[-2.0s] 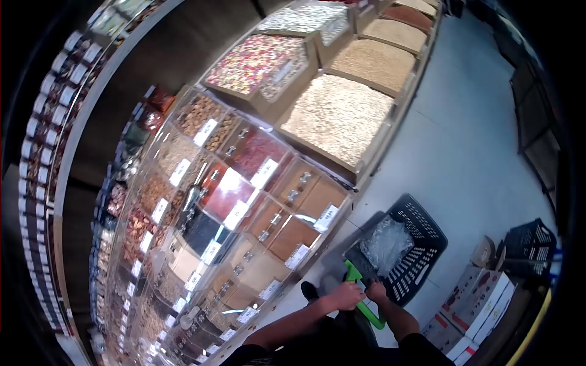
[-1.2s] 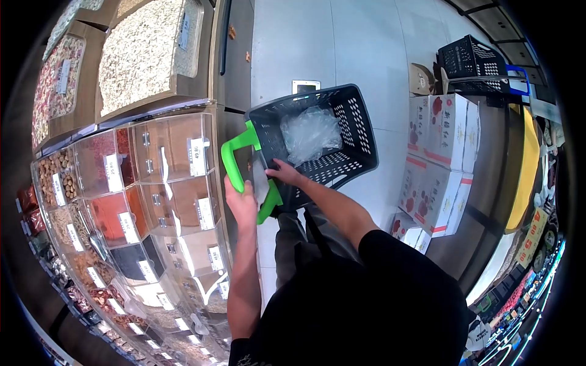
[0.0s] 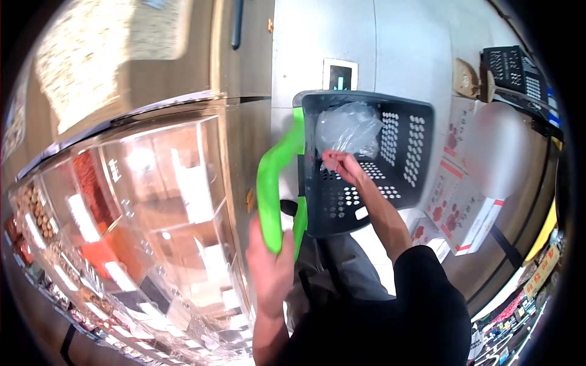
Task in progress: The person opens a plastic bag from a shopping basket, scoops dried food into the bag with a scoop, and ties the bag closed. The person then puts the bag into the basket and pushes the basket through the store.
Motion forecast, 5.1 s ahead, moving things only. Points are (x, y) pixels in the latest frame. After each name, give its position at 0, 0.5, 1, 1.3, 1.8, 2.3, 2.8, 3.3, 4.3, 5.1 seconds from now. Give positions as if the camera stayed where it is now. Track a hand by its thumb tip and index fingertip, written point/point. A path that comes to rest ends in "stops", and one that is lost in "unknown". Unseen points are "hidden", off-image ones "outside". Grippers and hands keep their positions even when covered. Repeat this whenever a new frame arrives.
dark shopping basket with green handle: (364, 160) (334, 153) (339, 284) outside stops
clear plastic bag: (348, 132) (344, 130) (354, 162) (225, 334) outside outside outside outside outside outside
left hand: (286, 233)/(267, 211) (278, 243)/(261, 213) (288, 290)/(248, 272) outside outside outside outside outside outside outside
right hand: (333, 155)/(325, 152) (316, 128)/(312, 130) (359, 222)/(353, 207) outside outside outside outside outside outside outside

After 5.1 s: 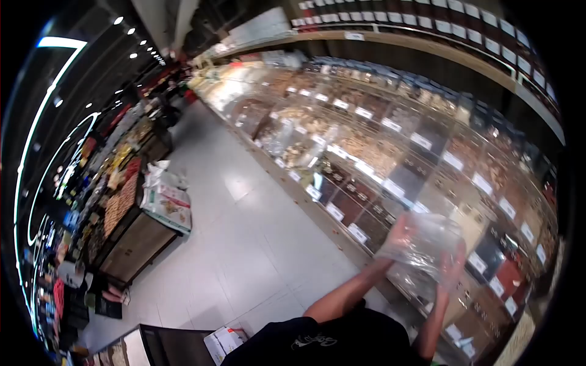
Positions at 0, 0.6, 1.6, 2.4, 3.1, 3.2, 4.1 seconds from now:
clear plastic bag: (426, 245) (431, 257) (438, 293) (481, 250) (482, 267) (485, 254) (478, 229)
clear bin lid with price label: (513, 195) (513, 195) (513, 195) (513, 195) (519, 191) (524, 176) (523, 160)
left hand: (416, 233)/(414, 215) (406, 258)/(423, 247) (373, 295)/(386, 279) (460, 253)/(465, 246) (468, 276)/(469, 272) (472, 265)/(472, 261) (464, 250)/(469, 245)
right hand: (442, 254)/(456, 240) (433, 281)/(437, 260) (468, 349)/(474, 320) (508, 248)/(508, 246) (516, 210)/(519, 196) (526, 189)/(528, 183) (512, 170)/(515, 163)

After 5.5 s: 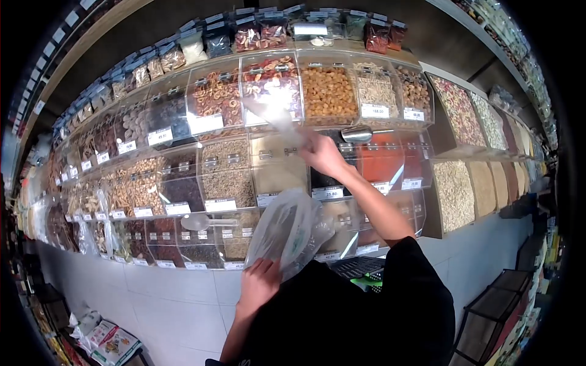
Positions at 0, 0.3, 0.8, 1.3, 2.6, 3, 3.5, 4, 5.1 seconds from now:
clear plastic bag: (289, 232) (316, 232) (314, 230) (323, 220) (310, 214) (319, 162) (316, 161) (310, 158) (309, 167)
translucent plastic scoop: (275, 117) (356, 114) (360, 121) (353, 130) (343, 124) (346, 122) (352, 111) (336, 121) (338, 115)
left hand: (277, 272)/(279, 263) (297, 268)/(302, 258) (294, 265)/(298, 256) (302, 255)/(307, 245) (290, 245)/(295, 238) (286, 186)/(290, 182) (284, 180)/(286, 179) (282, 166)/(283, 154) (276, 171)/(271, 156)
right hand: (308, 146)/(306, 133) (378, 130)/(368, 121) (383, 118)/(371, 122) (376, 143)/(367, 134) (369, 131)/(357, 130) (367, 126)/(358, 126) (366, 102)/(365, 112) (355, 127)/(348, 128) (347, 113)/(345, 122)

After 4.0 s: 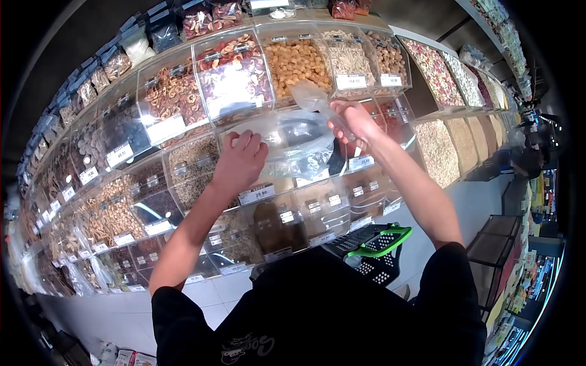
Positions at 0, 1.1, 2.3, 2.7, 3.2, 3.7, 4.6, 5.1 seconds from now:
clear plastic bag: (291, 146) (291, 155) (300, 132) (305, 126) (296, 130) (291, 145) (294, 145) (294, 151)
translucent plastic scoop: (315, 100) (315, 93) (323, 72) (313, 117) (326, 71) (323, 85) (309, 94) (293, 87)
left hand: (261, 161)/(260, 148) (255, 167)/(246, 151) (260, 135)/(255, 120) (272, 124)/(271, 112) (262, 137)/(258, 121) (255, 157)/(252, 137) (258, 157)/(256, 137) (259, 159)/(256, 140)
right hand: (337, 105)/(328, 106) (325, 90)/(323, 99) (350, 92)/(344, 100) (345, 125)/(340, 114) (357, 89)/(354, 86) (338, 68)/(340, 79) (334, 84)/(327, 92) (303, 86)/(298, 96)

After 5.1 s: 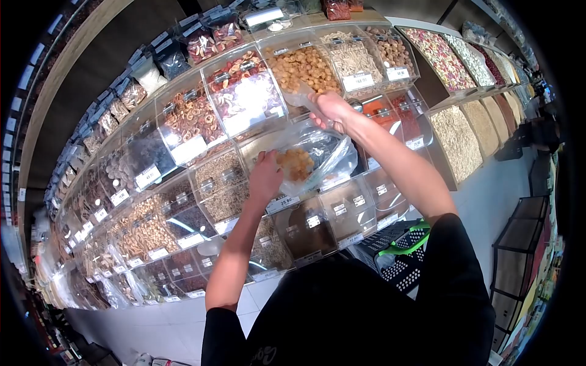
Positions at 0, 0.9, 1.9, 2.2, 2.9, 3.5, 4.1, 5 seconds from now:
translucent plastic scoop: (300, 97) (300, 82) (294, 78) (309, 87) (323, 140) (344, 90) (295, 70) (326, 143)
left hand: (279, 169)/(274, 151) (281, 169)/(276, 151) (285, 167)/(280, 150) (284, 161)/(280, 146) (285, 143)/(278, 130) (280, 155)/(274, 137) (282, 153)/(279, 136) (283, 151)/(280, 136)
right hand: (309, 95)/(307, 105) (308, 71)/(304, 83) (303, 85)/(297, 90) (335, 105)/(327, 107) (371, 144)/(357, 131) (356, 78)/(356, 89) (300, 80)/(300, 88) (368, 163)/(353, 146)

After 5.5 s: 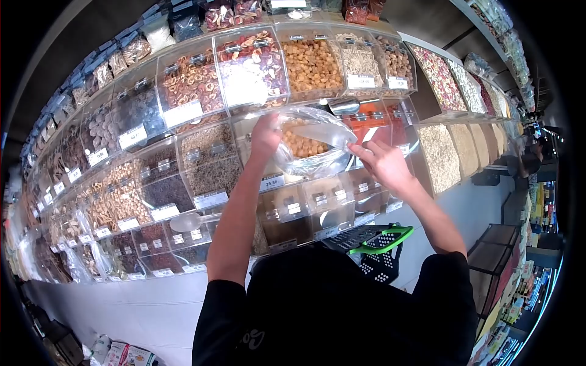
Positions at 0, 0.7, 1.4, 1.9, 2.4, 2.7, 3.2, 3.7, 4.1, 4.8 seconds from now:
clear plastic bag: (309, 142) (308, 144) (308, 147) (311, 146) (312, 148) (311, 147) (312, 152) (307, 173) stops
translucent plastic scoop: (324, 135) (323, 142) (318, 140) (335, 139) (326, 56) (306, 73) (296, 93) (250, 124) (245, 122) (370, 276)
left hand: (278, 131)/(276, 114) (277, 129)/(275, 116) (276, 130)/(274, 117) (275, 130)/(275, 117) (275, 130)/(276, 118) (274, 130)/(276, 118) (274, 138)/(274, 126) (277, 164)/(277, 157) stops
right hand: (370, 161)/(353, 143) (358, 163)/(350, 156) (351, 166)/(343, 157) (368, 169)/(363, 154) (346, 90)/(339, 71) (336, 117)/(324, 102) (340, 129)/(333, 113) (293, 122)/(290, 118) (291, 119)/(286, 108) (428, 164)/(447, 149)

